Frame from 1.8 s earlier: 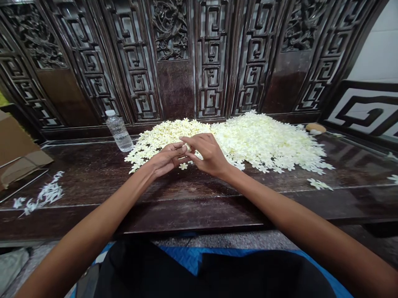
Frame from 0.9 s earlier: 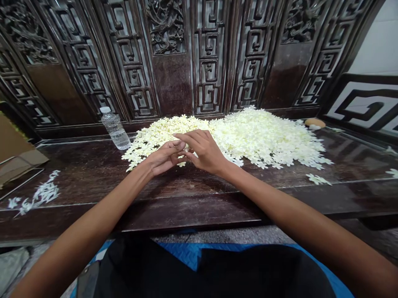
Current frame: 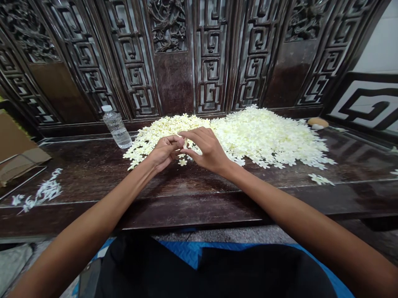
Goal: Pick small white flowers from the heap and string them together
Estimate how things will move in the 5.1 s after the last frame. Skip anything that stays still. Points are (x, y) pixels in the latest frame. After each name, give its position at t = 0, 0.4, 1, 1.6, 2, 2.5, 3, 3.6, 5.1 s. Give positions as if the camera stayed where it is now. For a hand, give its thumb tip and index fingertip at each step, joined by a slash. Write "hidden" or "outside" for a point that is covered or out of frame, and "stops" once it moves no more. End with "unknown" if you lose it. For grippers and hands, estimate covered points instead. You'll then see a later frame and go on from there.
small stack of white flowers: (185, 143) (184, 142) (185, 143) (189, 145) (190, 144) (191, 143) (203, 144) (188, 143) (192, 141)
left hand: (186, 141)/(181, 145) (185, 138)/(183, 141) (186, 141)/(183, 144) (187, 142)/(186, 146) (189, 140)/(189, 143) (190, 141)/(192, 142) (186, 137)/(197, 147) (185, 136)/(193, 146) (194, 143)/(194, 144)
right hand: (182, 149)/(177, 135) (183, 147)/(181, 134) (184, 149)/(181, 137) (191, 146)/(182, 143) (194, 143)/(184, 142) (196, 142)/(188, 143) (198, 142)/(194, 145) (188, 146)/(186, 141) (192, 136)/(197, 146)

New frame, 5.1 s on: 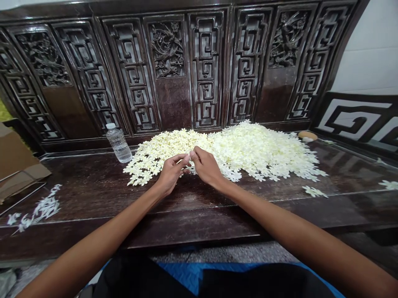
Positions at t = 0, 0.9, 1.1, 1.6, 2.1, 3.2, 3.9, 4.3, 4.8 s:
left hand: (192, 158)/(192, 159) (189, 156)/(192, 160) (188, 155)/(192, 158) (192, 155)/(191, 159) (193, 157)/(192, 160) (184, 156)/(181, 160) (191, 159)/(185, 162) (187, 157)/(183, 162) (190, 158)/(181, 162)
right hand: (189, 152)/(194, 160) (192, 153)/(198, 161) (192, 152)/(197, 160) (191, 150)/(197, 160) (191, 151)/(197, 160) (191, 148)/(197, 157) (188, 156)/(193, 164) (183, 158)/(190, 162) (184, 156)/(193, 161)

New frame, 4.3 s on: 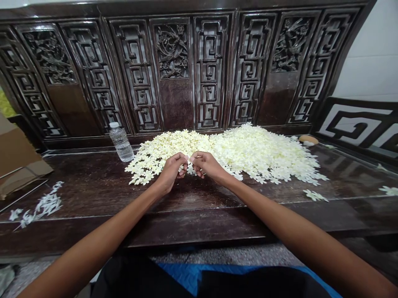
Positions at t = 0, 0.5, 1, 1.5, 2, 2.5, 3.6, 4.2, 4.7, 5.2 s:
right hand: (186, 158)/(193, 163) (188, 157)/(196, 162) (187, 159)/(187, 154) (187, 159)/(184, 155) (187, 158)/(185, 157) (188, 157)/(189, 159) (209, 145)/(206, 139) (187, 157)/(193, 166) (188, 157)/(195, 162) (191, 155)/(198, 163)

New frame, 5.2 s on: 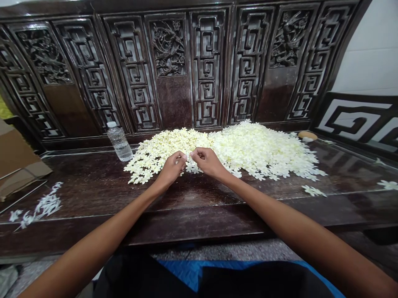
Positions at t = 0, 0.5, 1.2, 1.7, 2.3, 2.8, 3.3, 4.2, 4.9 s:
small stack of white flowers: (188, 156) (187, 157) (185, 156) (185, 157) (187, 157) (181, 164) (183, 165) (190, 158) (188, 159)
left hand: (189, 155)/(185, 162) (189, 156)/(182, 160) (188, 154)/(182, 161) (187, 153)/(182, 160) (189, 154)/(185, 160) (184, 150)/(188, 156) (180, 149)/(190, 156) (189, 158)/(188, 158) (191, 159)/(184, 161)
right hand: (188, 153)/(196, 162) (186, 156)/(192, 162) (184, 155)/(183, 155) (186, 155)/(187, 157) (186, 157)/(191, 159) (214, 141)/(214, 135) (184, 167)/(181, 164) (192, 157)/(188, 154) (185, 157)/(191, 159)

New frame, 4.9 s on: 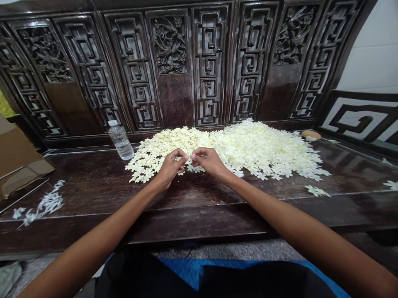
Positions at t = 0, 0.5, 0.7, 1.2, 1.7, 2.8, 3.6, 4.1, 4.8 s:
small stack of white flowers: (190, 158) (188, 155) (186, 155) (187, 155) (187, 157) (187, 156) (184, 156) (183, 163) (185, 161)
small white flower: hidden hidden hidden hidden hidden hidden (189, 157) (226, 131) hidden
left hand: (192, 158)/(186, 160) (192, 156)/(184, 159) (190, 154)/(183, 159) (190, 154)/(184, 158) (190, 154)/(184, 159) (189, 152)/(182, 159) (186, 149)/(180, 160) (181, 149)/(187, 153) (184, 150)/(192, 155)
right hand: (186, 156)/(192, 158) (189, 154)/(189, 151) (187, 155)/(186, 155) (188, 153)/(187, 154) (187, 153)/(189, 156) (187, 156)/(185, 154) (184, 158)/(188, 160) (220, 132)/(219, 122) (188, 161)/(187, 164)

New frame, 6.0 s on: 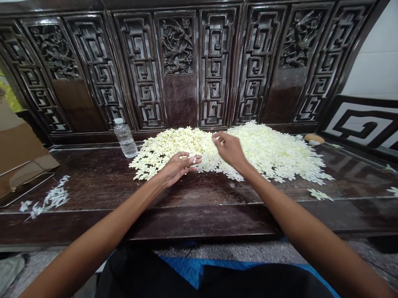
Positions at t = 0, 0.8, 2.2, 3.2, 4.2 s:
left hand: (195, 158)/(189, 153) (195, 155)/(196, 156) (196, 153)/(194, 155) (195, 157)/(197, 151) (187, 148)/(182, 158)
right hand: (213, 139)/(210, 139) (196, 154)/(197, 151) (200, 146)/(203, 156) (194, 154)/(195, 154) (192, 154)/(190, 155)

